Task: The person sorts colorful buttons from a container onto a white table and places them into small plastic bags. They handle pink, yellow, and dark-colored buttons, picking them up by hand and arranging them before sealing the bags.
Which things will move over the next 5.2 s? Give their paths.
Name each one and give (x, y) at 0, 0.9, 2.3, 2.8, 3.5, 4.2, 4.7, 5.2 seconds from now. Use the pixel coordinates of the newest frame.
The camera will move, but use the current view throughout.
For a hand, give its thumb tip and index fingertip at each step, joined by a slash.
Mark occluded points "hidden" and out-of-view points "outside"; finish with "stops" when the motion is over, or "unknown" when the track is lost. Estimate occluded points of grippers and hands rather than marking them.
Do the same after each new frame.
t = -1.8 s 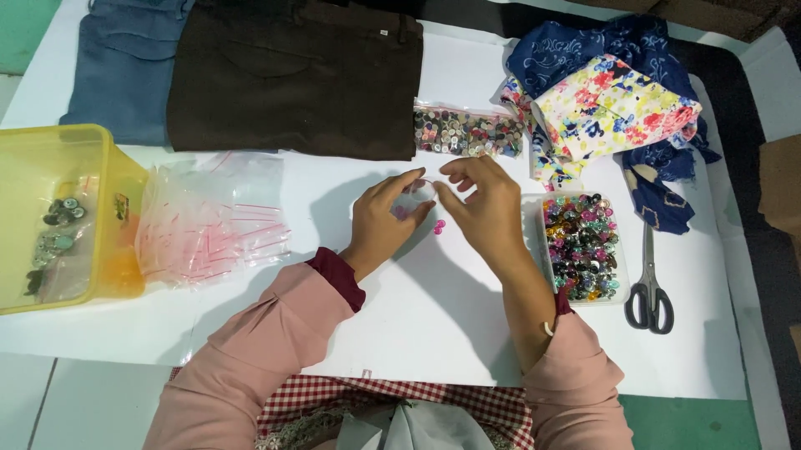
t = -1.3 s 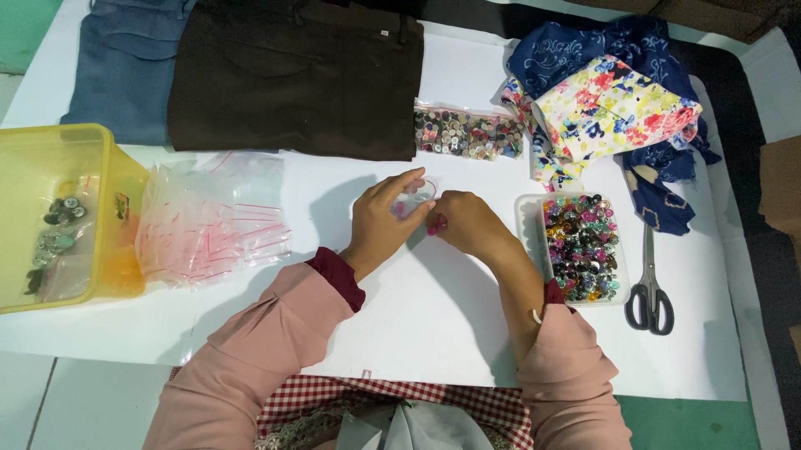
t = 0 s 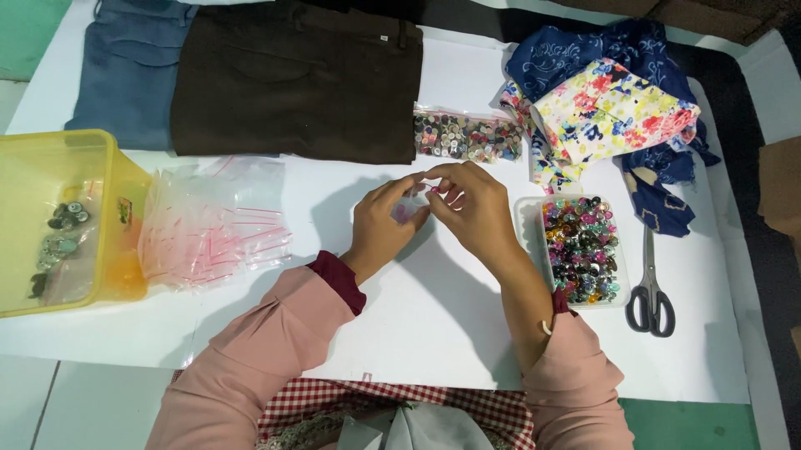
small clear zip bag: (411, 206) (385, 228) (107, 232) hidden hidden hidden hidden hidden
left hand: (426, 207)/(422, 177) (386, 210)/(386, 205) (51, 247)/(62, 242) (61, 251)/(64, 245) (315, 201)/(317, 183) (551, 246)/(560, 232) (561, 249)/(564, 240) (563, 246)/(569, 236)
right hand: (431, 195)/(427, 175) (397, 216)/(398, 182) (122, 215)/(116, 228) (125, 230)/(126, 229) (334, 238)/(331, 224) (609, 258)/(602, 240) (609, 253)/(607, 237) (591, 253)/(588, 242)

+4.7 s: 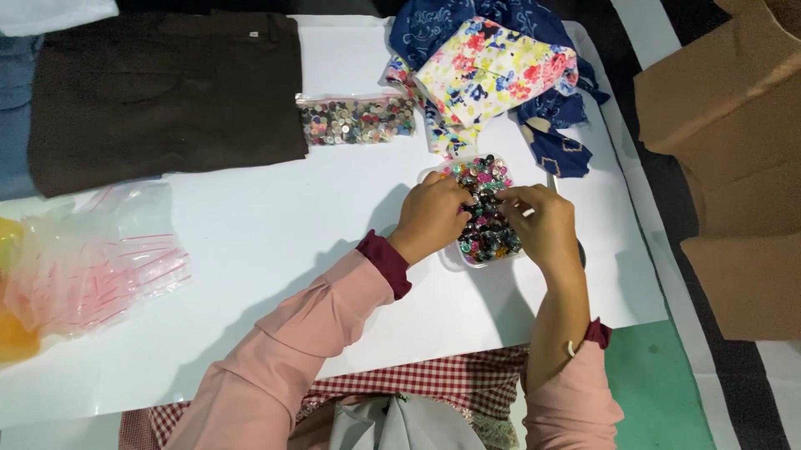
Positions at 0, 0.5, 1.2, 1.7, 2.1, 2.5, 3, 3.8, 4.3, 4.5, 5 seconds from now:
pink button: hidden hidden hidden hidden hidden hidden (436, 181) (341, 200) stops
left hand: (464, 215)/(466, 205) (464, 212)/(468, 200) (467, 203)/(471, 191) (457, 189)/(468, 184) (455, 187)/(465, 174) (465, 189)/(469, 180) (435, 192)/(436, 179) (342, 207)/(338, 201) (413, 197)/(418, 184) (437, 197)/(440, 189) (446, 197)/(444, 196)
right hand: (505, 209)/(499, 194) (488, 213)/(483, 203) (496, 200)/(490, 185) (496, 209)/(487, 196) (493, 183)/(484, 171) (485, 189)/(479, 180) (466, 187)/(461, 176) (359, 205)/(352, 197) (454, 175)/(444, 168) (456, 192)/(451, 185) (467, 225)/(464, 214)

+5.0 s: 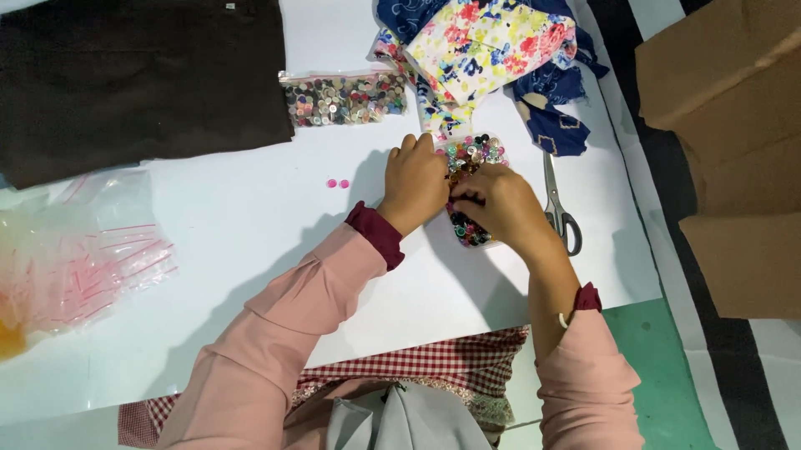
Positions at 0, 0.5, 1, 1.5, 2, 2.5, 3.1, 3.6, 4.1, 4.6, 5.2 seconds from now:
pink button: hidden hidden hidden hidden (462, 173) (356, 194) (345, 191) stops
left hand: (439, 176)/(437, 175) (438, 174)/(454, 159) (450, 200)/(454, 193) (456, 196)/(456, 200) (420, 189)/(418, 185) (328, 209)/(326, 199) (340, 201)/(333, 189) (433, 186)/(438, 178) (442, 181)/(446, 177) (451, 188)/(458, 174) (406, 204)/(414, 186)
right hand: (460, 205)/(458, 194) (475, 185)/(473, 174) (476, 186)/(476, 175) (479, 183)/(483, 173) (465, 180)/(474, 173) (357, 198)/(355, 189) (365, 191)/(360, 178) (478, 231)/(479, 211) (486, 203)/(479, 187) (469, 219)/(472, 208) (446, 203)/(451, 197)

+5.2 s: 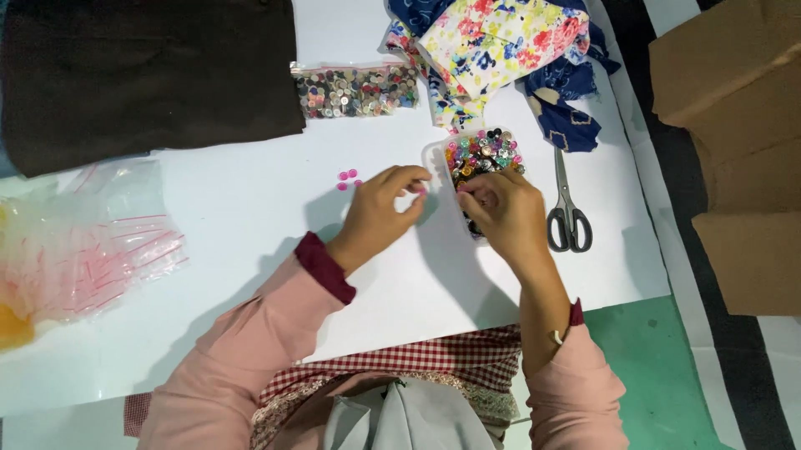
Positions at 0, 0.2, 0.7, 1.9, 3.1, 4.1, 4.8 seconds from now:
pink button: (419, 189) (358, 190) (342, 190) stops
pink button: hidden (412, 185) (362, 192) stops
pink button: hidden hidden hidden hidden (448, 172) (346, 203) (338, 204)
left hand: (420, 197)/(430, 178) (358, 196)/(362, 176) (336, 202)/(338, 184) (461, 192)/(470, 180) (445, 183)/(446, 171) (349, 214)/(341, 202) (207, 234)/(193, 218)
right hand: (460, 196)/(465, 190) (416, 188)/(418, 183) (368, 197)/(370, 192) (484, 229)/(480, 215) (489, 208)/(489, 199) (366, 207)/(366, 186) (262, 214)/(250, 199)

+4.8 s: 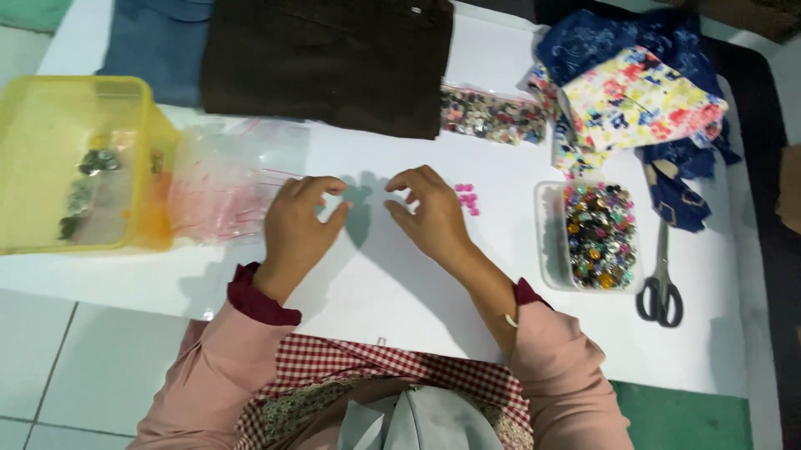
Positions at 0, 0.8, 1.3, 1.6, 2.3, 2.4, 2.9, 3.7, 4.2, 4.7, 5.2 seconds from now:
small clear zip bag: hidden (272, 158) (291, 176) (362, 189) (464, 192) (463, 194) (460, 205) (442, 187) (445, 185) (441, 192) (441, 193)
left hand: (342, 207)/(341, 190) (289, 192)/(279, 151) (302, 177)/(279, 147) (360, 173)/(350, 172) (458, 190)/(446, 195) (452, 195)/(446, 200) (487, 221)/(471, 175) (454, 191)/(441, 161) (461, 195)/(446, 160) (462, 204)/(455, 164) (465, 200)/(452, 161)
right hand: (392, 203)/(390, 187) (295, 151)/(281, 135) (304, 156)/(284, 129) (391, 159)/(398, 119) (482, 193)/(480, 180) (470, 199)/(468, 196) (476, 201)/(462, 191) (470, 185)/(465, 174) (471, 181)/(467, 172) (463, 181)/(467, 171) (481, 190)/(477, 178)

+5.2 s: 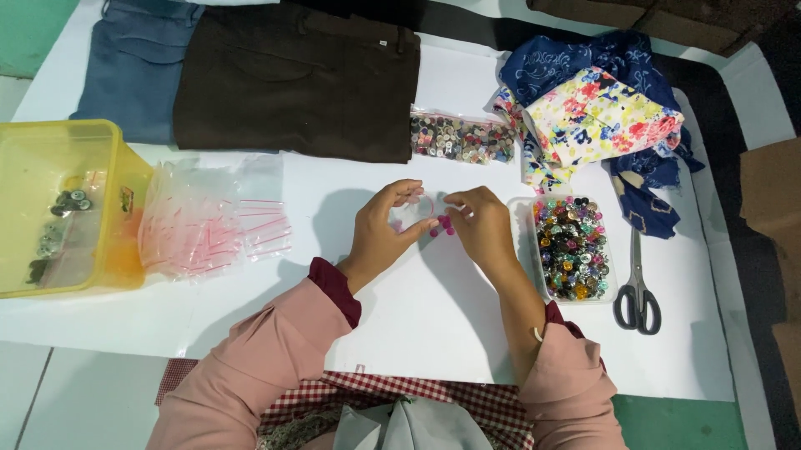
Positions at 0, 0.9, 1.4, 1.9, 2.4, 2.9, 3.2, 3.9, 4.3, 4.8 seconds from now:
right hand: (453, 210)/(448, 198) (450, 200)/(448, 188) (434, 205)/(428, 192) (444, 224)/(435, 211) (443, 235)/(438, 220) (443, 207)/(438, 196) (434, 209)/(431, 191) (438, 233)/(438, 220) (446, 198)/(446, 189) (429, 209)/(431, 199)

